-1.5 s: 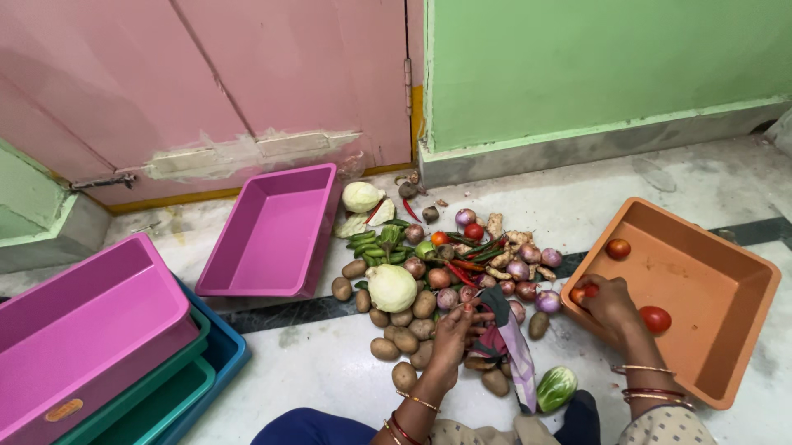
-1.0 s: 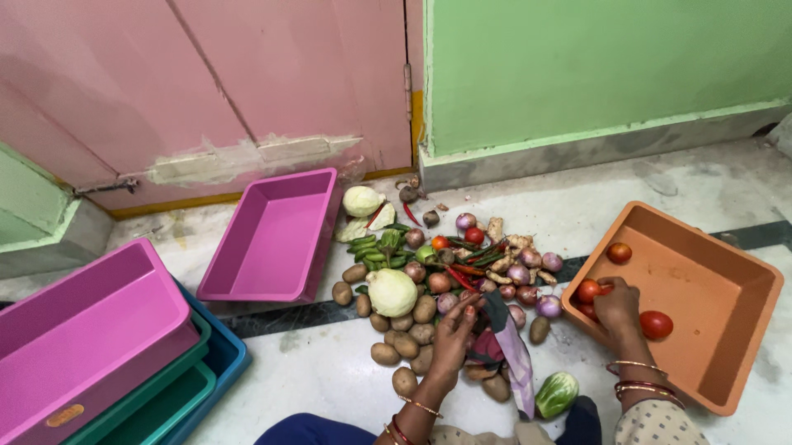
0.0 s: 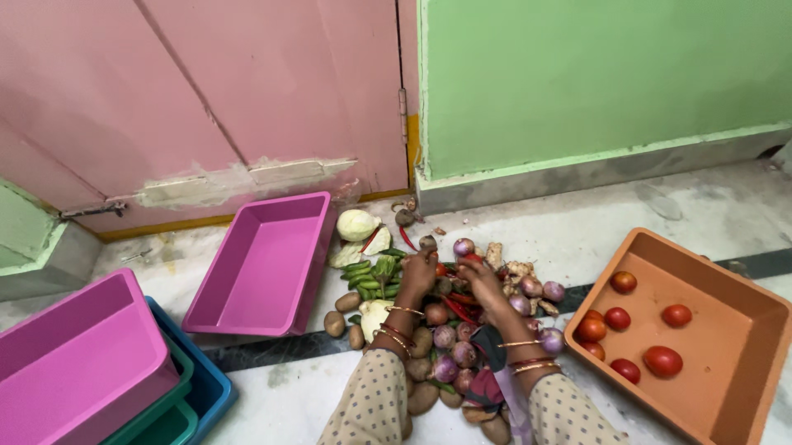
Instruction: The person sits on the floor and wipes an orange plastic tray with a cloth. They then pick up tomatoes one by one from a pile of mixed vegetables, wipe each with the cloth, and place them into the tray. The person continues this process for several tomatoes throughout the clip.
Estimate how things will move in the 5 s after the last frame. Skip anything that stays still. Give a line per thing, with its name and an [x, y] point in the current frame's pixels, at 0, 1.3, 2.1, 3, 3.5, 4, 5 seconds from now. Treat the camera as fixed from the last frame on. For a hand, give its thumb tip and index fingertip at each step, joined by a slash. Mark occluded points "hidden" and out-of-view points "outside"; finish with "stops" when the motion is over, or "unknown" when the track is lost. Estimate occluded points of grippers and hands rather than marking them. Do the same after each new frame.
purple, pink and grey cloth: [497, 377] [497, 377] [493, 387] [478, 388] [466, 380] [465, 381] [472, 392]
orange-red tomato: [438, 269] [446, 326] [453, 343] [479, 352] [471, 349] [463, 346] [476, 352]
left hand: [435, 254]/[433, 249] [441, 338]/[436, 313] [451, 344]/[448, 325] [481, 369]/[466, 338] [472, 357]/[458, 333] [469, 352]/[464, 328] [480, 363]/[474, 337]
right hand: [462, 269]/[458, 262] [469, 338]/[455, 319] [487, 363]/[484, 327] [493, 335]/[486, 322] [470, 345]/[463, 331] [478, 343]/[475, 326] [489, 337]/[481, 324]

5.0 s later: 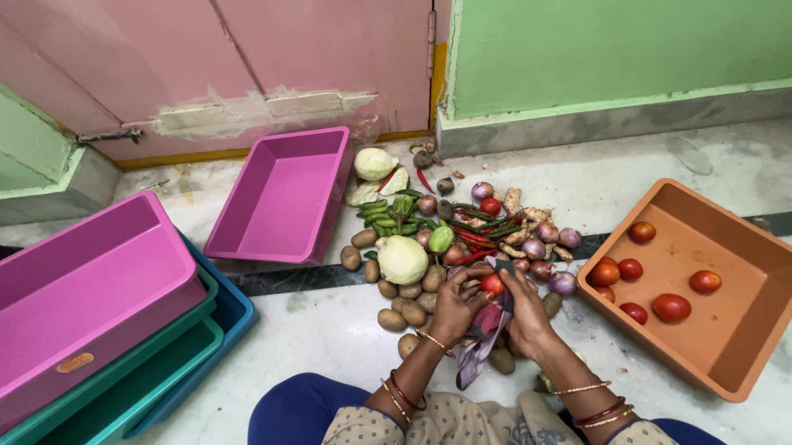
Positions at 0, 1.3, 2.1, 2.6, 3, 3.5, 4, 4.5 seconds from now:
purple, pink and grey cloth: [485, 321] [496, 328] [501, 329] [492, 317] [500, 323] [486, 312] [488, 322] [498, 323]
left hand: [494, 297]/[490, 272] [498, 301]/[489, 278] [493, 292]/[493, 286] [475, 277]/[487, 279] [486, 286]/[495, 284] [470, 279]/[479, 276] stops
right hand: [506, 272]/[497, 262] [516, 273]/[506, 265] [508, 270]/[494, 268] [485, 278]/[485, 263] [503, 267]/[489, 265] [481, 282]/[482, 267] [485, 279]/[480, 269] [494, 275]/[497, 266]

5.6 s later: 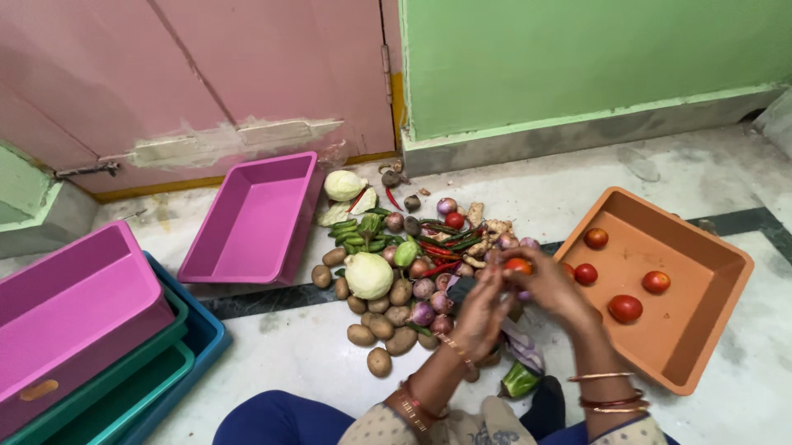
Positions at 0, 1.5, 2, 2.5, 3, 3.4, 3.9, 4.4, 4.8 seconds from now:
purple, pink and grey cloth: [501, 321] [501, 321] [501, 321] [501, 321] [483, 318] [462, 298] [430, 295] [439, 302] [447, 307]
orange-red tomato: [517, 267] hidden [606, 281] stops
deep red tomato: [454, 220] [456, 214] [454, 222] [451, 230] [445, 303] [435, 292] [439, 294] [443, 296] [447, 298]
left hand: [498, 274]/[497, 253] [472, 225]/[473, 216] [462, 223]/[463, 216] [457, 240]/[446, 219] [449, 309]/[439, 291] [433, 298]/[427, 284] [436, 297]/[432, 287] [440, 296]/[440, 287] [451, 303]/[449, 290]
right hand: [506, 272]/[501, 261] [561, 260]/[557, 248] [528, 251]/[529, 237] [483, 294]/[481, 266] [484, 314]/[472, 274] [475, 289]/[463, 265] [440, 288]/[434, 273] [451, 300]/[455, 281] [465, 290]/[461, 282]

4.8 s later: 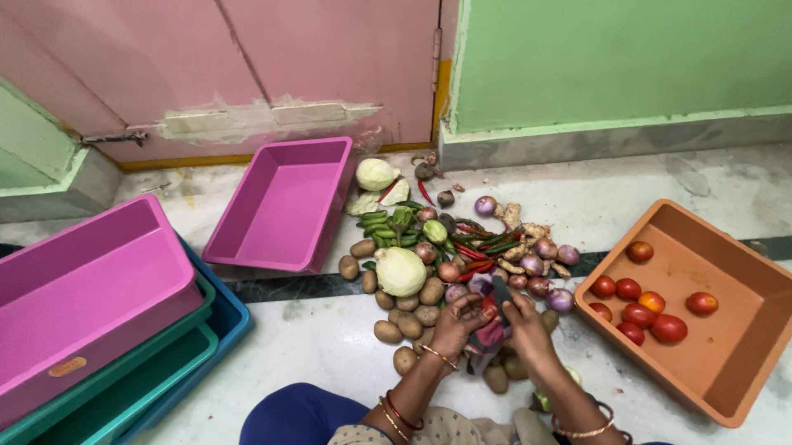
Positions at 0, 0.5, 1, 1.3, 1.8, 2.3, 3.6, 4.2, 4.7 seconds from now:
left hand: [489, 313]/[486, 298] [480, 308]/[478, 296] [477, 305]/[475, 296] [488, 314]/[487, 297] [488, 314]/[483, 298] [481, 302]/[480, 289] [476, 301]/[483, 291] [467, 293]/[486, 297] [492, 312]/[483, 299]
right hand: [506, 301]/[499, 291] [489, 309]/[490, 289] [493, 308]/[493, 289] [510, 303]/[502, 289] [499, 305]/[499, 289] [501, 300]/[501, 283] [490, 301]/[497, 276] [496, 295]/[501, 278] [498, 298]/[498, 287]

